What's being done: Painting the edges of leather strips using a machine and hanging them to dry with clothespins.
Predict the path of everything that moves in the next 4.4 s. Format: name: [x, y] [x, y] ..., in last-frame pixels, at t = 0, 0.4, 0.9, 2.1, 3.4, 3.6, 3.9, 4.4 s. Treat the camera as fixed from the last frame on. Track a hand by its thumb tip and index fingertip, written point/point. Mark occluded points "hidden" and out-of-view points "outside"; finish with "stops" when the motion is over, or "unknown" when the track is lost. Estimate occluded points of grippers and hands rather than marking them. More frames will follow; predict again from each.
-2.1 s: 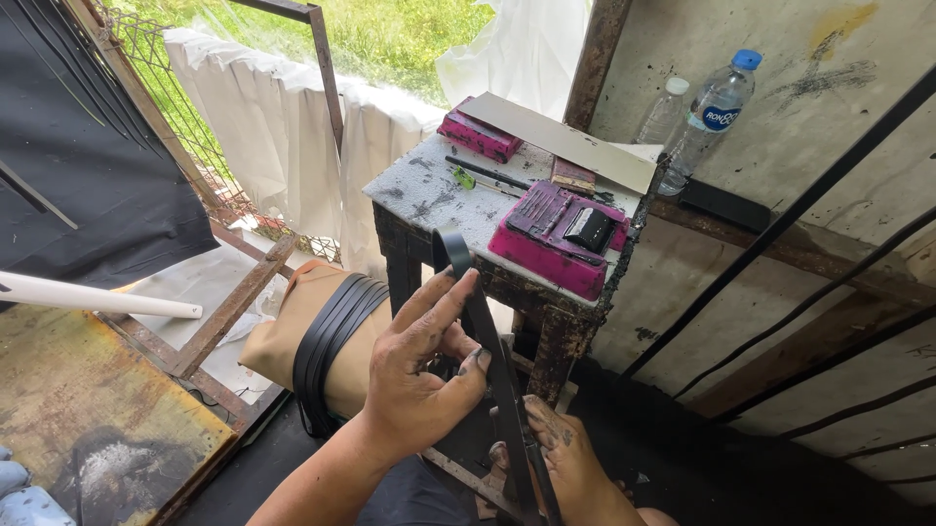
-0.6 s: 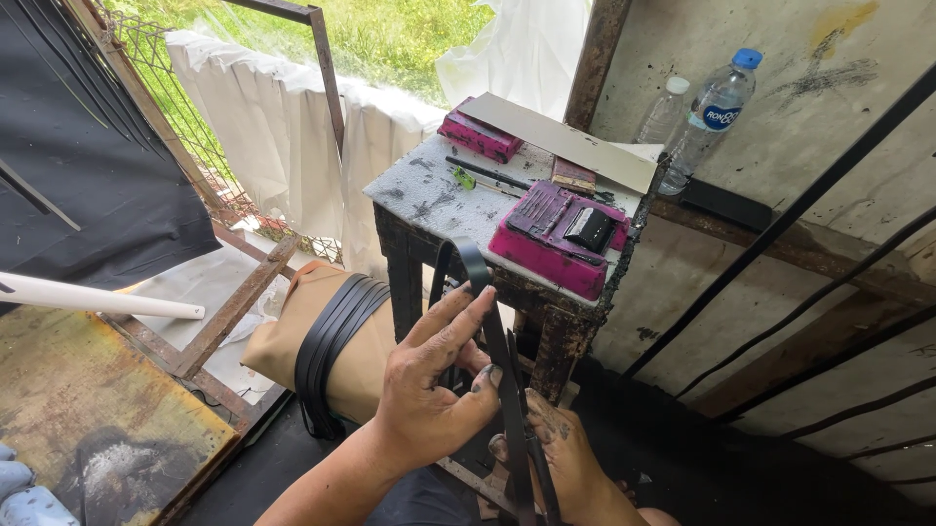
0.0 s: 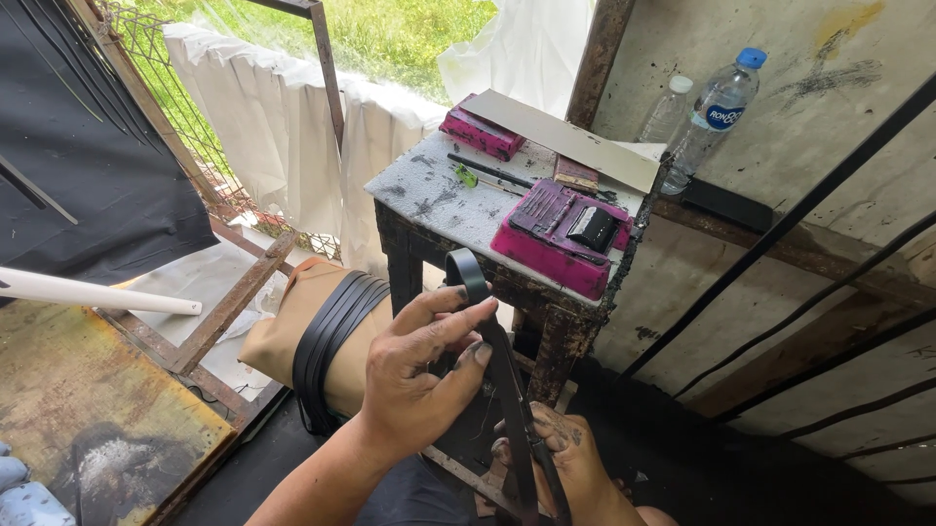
left hand: [484, 347]/[485, 304] [485, 368]/[483, 296] [487, 368]/[485, 297] [492, 365]/[488, 304] [488, 371]/[484, 301] [487, 371]/[484, 304] [481, 345]/[478, 304] [484, 367]/[472, 296]
right hand: [508, 452]/[500, 431] [492, 437]/[488, 405] [502, 436]/[494, 431] [497, 431]/[494, 424] [490, 431]/[488, 410] [501, 432]/[491, 429] [495, 443]/[493, 425] [486, 435]/[486, 420]

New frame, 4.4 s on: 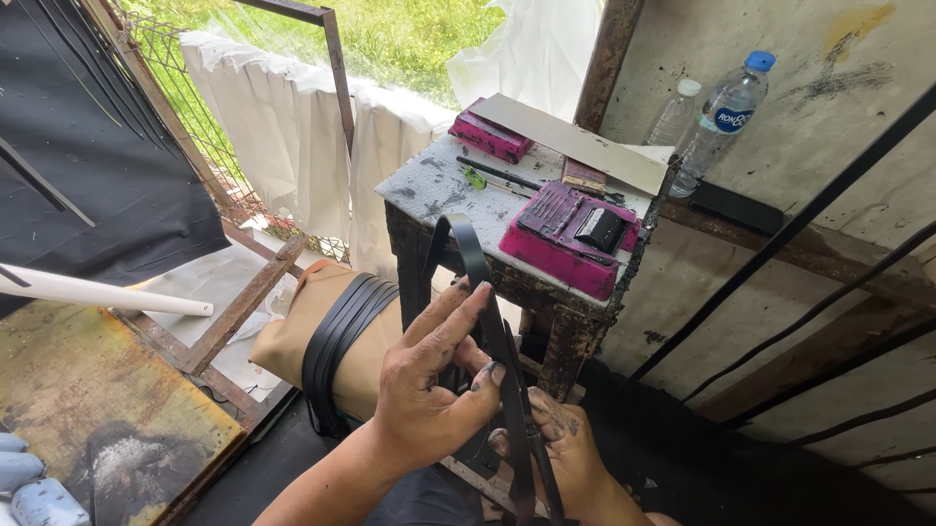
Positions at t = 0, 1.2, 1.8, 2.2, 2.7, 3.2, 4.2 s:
long black leather strip: [496, 348] [500, 348] [495, 349] [498, 353] [495, 354] [502, 358] [478, 372]
black-handled scissors: [537, 446] [537, 446] [533, 448] [535, 447] [533, 444] [538, 442] [544, 427]
left hand: [491, 366]/[480, 296] [494, 370]/[482, 298] [481, 360]/[474, 293] [482, 362]/[475, 294] [480, 356]/[470, 285] [487, 356]/[481, 291] [463, 350]/[455, 293]
right hand: [493, 434]/[492, 420] [495, 435]/[495, 431] [491, 440]/[496, 427] [499, 436]/[494, 434] [492, 437]/[493, 417] [506, 434]/[496, 433] [511, 431]/[516, 416]

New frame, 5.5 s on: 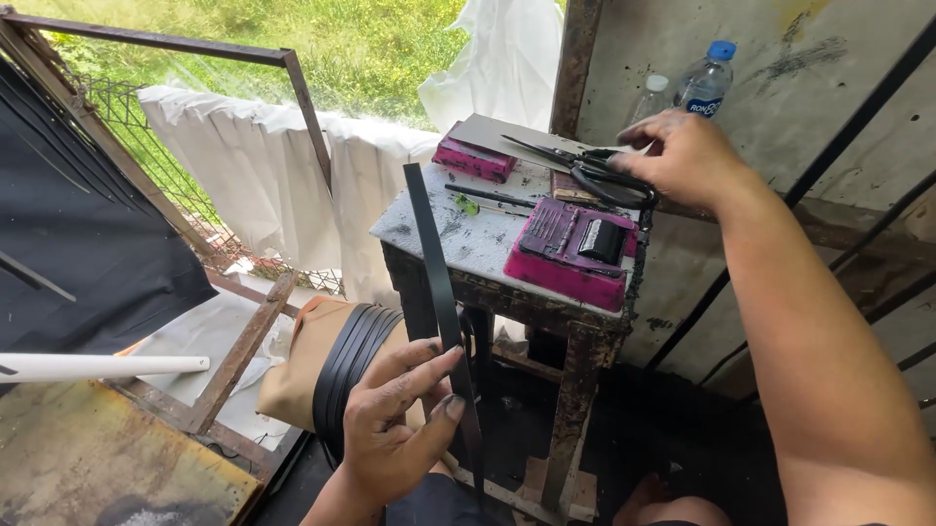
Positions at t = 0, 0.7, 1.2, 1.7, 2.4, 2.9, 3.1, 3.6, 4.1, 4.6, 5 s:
long black leather strip: [465, 402] [387, 370] [422, 430] [582, 501] [594, 396] [608, 402] [577, 398] [426, 238] [477, 188] [531, 197] [526, 200]
left hand: [456, 400]/[450, 357] [280, 307]/[223, 274] [163, 376]/[128, 364] [354, 472]/[355, 458] [558, 398]/[563, 408] [559, 407]/[568, 403] [525, 431]/[531, 403] [335, 247]/[349, 231] [414, 178]/[421, 149] [500, 197]/[502, 185] [490, 193]/[493, 180]
right hand: [615, 158]/[622, 141] [573, 482]/[561, 494] [705, 491]/[690, 479] [733, 464]/[722, 449] [769, 370]/[755, 352] [679, 397]/[652, 373] [687, 390]/[660, 372] [671, 259]/[653, 245] [612, 197]/[603, 201] [607, 206]/[591, 209] [595, 213]/[579, 212]

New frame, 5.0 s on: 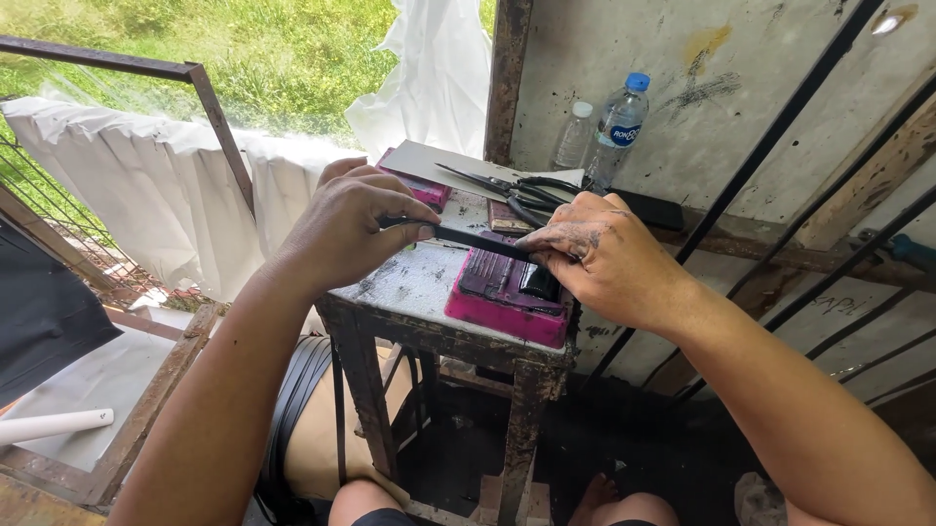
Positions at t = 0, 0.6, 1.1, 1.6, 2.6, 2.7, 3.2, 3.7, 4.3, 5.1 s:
long black leather strip: [468, 238] [471, 246] [498, 253] [530, 260] [568, 272] [577, 275] [594, 274] [573, 257] [473, 244] [526, 266]
left hand: [430, 232]/[433, 218] [439, 240]/[440, 226] [469, 248]/[470, 236] [496, 255]/[498, 245] [527, 274]/[535, 255] [534, 275]/[545, 258] [566, 270]/[573, 260] [561, 269]/[568, 254] [417, 244]/[420, 226] [478, 264]/[480, 253]
right hand: [537, 250]/[522, 250] [543, 259]/[529, 257] [574, 265]/[567, 264] [608, 274]/[602, 274] [690, 297]/[669, 291] [697, 302]/[680, 294] [711, 300]/[701, 287] [591, 255]/[597, 272] [576, 263]/[544, 256] [633, 288]/[603, 282]

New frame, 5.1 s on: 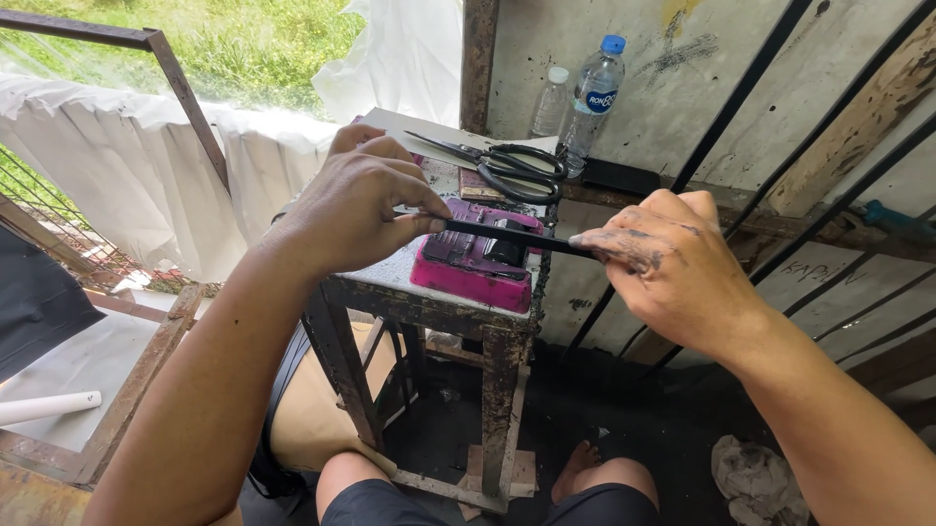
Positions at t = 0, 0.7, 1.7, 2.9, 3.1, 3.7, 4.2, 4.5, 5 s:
long black leather strip: [497, 232] [569, 247] [497, 237] [484, 233] [520, 241] [574, 253] [583, 261] [582, 263] [557, 257]
left hand: [448, 230]/[451, 220] [525, 243]/[529, 229] [449, 234]/[454, 219] [412, 218]/[410, 206] [451, 232]/[448, 220] [514, 248]/[516, 231] [530, 244]/[535, 236] [553, 256]/[556, 243] [522, 252]/[526, 235]
right hand: [605, 252]/[575, 246] [683, 270]/[648, 262] [577, 244]/[550, 244] [595, 251]/[579, 257] [631, 258]/[611, 258] [697, 274]/[664, 270] [682, 285]/[660, 282] [681, 273]/[630, 266] [599, 259]/[586, 261]

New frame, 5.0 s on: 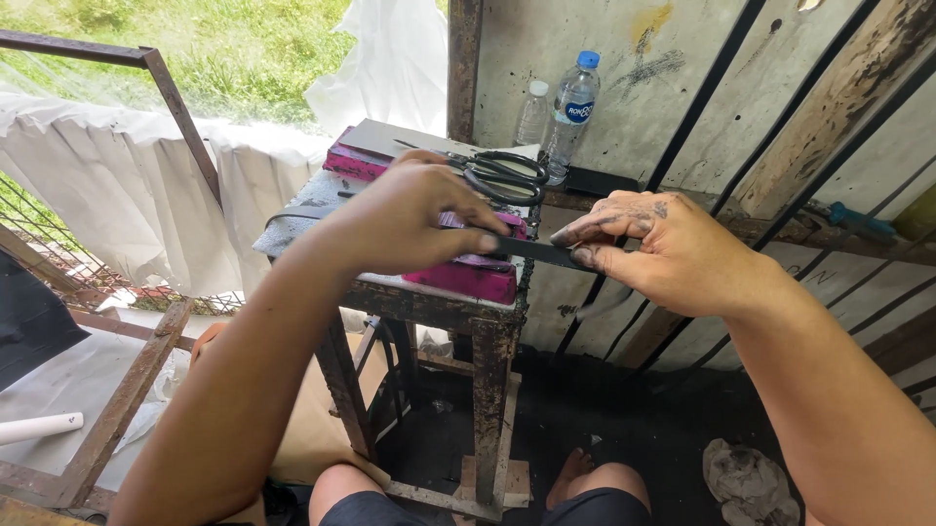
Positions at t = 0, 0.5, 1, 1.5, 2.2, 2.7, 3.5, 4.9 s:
long black leather strip: [534, 250] [437, 217] [433, 224] [491, 235] [559, 247] [579, 251] [556, 254] [478, 230]
left hand: [502, 245]/[506, 231] [360, 210]/[357, 189] [364, 212]/[361, 197] [425, 225]/[420, 208] [496, 237]/[498, 225] [518, 231]/[517, 225] [531, 250]/[531, 236] [410, 218]/[405, 203]
right hand: [572, 250]/[561, 253] [536, 233]/[519, 228] [537, 239]/[515, 236] [598, 251]/[577, 249] [677, 273]/[650, 269] [687, 273]/[665, 267] [588, 254]/[574, 256] [576, 241]/[554, 244]

